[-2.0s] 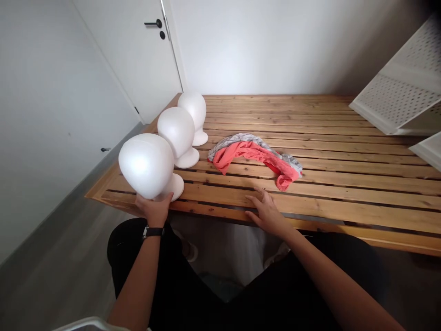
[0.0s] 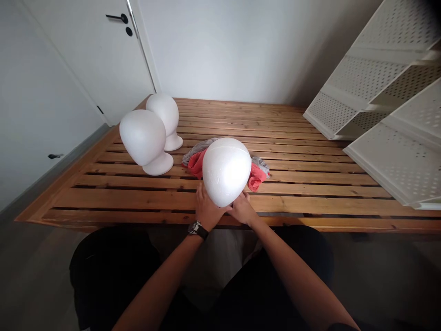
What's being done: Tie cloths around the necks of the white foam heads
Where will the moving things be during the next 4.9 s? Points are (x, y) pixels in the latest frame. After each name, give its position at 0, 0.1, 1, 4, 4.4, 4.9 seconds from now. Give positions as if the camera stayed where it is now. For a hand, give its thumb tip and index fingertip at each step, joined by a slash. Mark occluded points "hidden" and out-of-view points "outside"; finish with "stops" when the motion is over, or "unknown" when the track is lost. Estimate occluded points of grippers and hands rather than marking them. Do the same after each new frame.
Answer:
coral pink cloth: (255, 176) (255, 176) (218, 125) (221, 141) (217, 137) (199, 195)
right hand: (225, 204)/(226, 189) (223, 204)/(226, 188) (235, 202)/(249, 175) (314, 166)/(311, 176) (257, 146)/(260, 154) (236, 195)/(238, 194)

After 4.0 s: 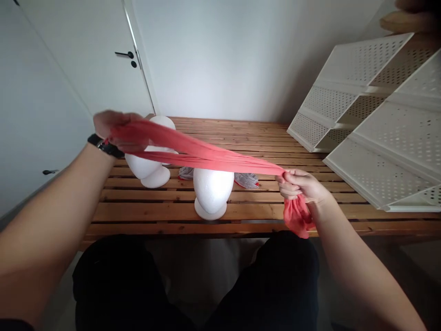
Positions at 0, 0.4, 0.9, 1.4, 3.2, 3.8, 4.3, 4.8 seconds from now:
coral pink cloth: (214, 156) (211, 153) (195, 206) (206, 217) (211, 217) (211, 220) (212, 221) (208, 225)
left hand: (127, 113)/(144, 119) (183, 136)/(180, 145) (192, 209)/(196, 207) (215, 219)/(217, 218) (216, 222)/(220, 218) (212, 213)/(212, 215) (213, 220)/(214, 220) (208, 221)/(209, 221)
right hand: (286, 175)/(286, 184) (245, 160)/(249, 167) (229, 204)/(231, 204) unknown

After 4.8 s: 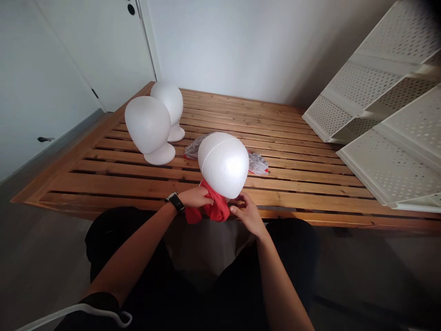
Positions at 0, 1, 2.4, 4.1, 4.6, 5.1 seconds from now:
white foam head: (224, 166) (210, 166) (263, 146) (300, 127) stops
coral pink cloth: (214, 206) (210, 203) (235, 188) (280, 154) stops
left hand: (216, 203)/(216, 203) (214, 213)/(210, 217) (224, 210)/(221, 218) (227, 201)/(229, 193) (165, 170)/(143, 160) (164, 150)/(154, 145)
right hand: (228, 205)/(231, 194) (211, 194)/(211, 178) (247, 174)/(251, 162) (293, 148)/(298, 145) (274, 184)/(277, 175) (252, 199)/(251, 191)

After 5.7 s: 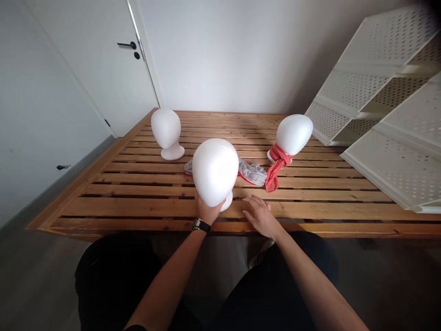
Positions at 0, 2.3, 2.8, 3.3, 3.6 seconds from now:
light grey cloth: (249, 172) (282, 114) (290, 144) (285, 178) (290, 196)
left hand: (223, 196)/(201, 182) (369, 24)/(350, 39) (307, 92)/(287, 78) (375, 47)/(326, 50) (349, 83)/(307, 59)
right hand: (245, 210)/(242, 201) (308, 57)/(310, 43) (382, 151)/(347, 141) (337, 78)/(336, 74) (390, 67)/(371, 89)

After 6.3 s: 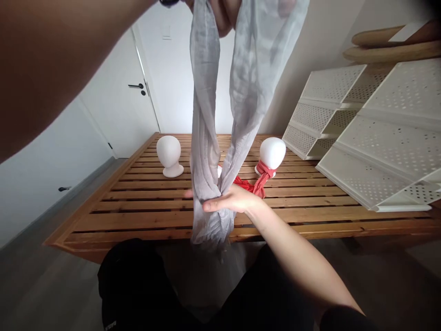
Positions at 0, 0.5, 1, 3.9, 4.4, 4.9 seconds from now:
light grey cloth: (217, 147) (233, 165) (225, 185) (195, 218) (195, 218) (200, 219)
right hand: (203, 212)/(192, 201) (260, 213)/(263, 226) (288, 201)/(278, 205) (220, 223)/(225, 226) (218, 222)/(222, 228) unknown

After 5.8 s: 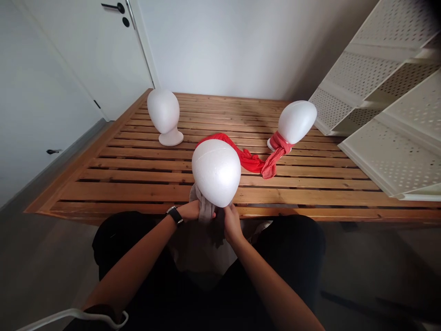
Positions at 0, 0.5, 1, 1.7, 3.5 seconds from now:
white foam head: (216, 173) (216, 173) (216, 173) (216, 173) (206, 166)
light grey cloth: (206, 208) (212, 211) (217, 214) (210, 218) hidden
left hand: (219, 218)/(216, 216) (232, 210)/(227, 208) (227, 214)/(228, 211) (205, 219)/(210, 214) unknown
right hand: (220, 203)/(220, 202) (205, 221)/(221, 208) (223, 218)/(222, 214) (226, 219)/(223, 214) (199, 177)/(211, 143)

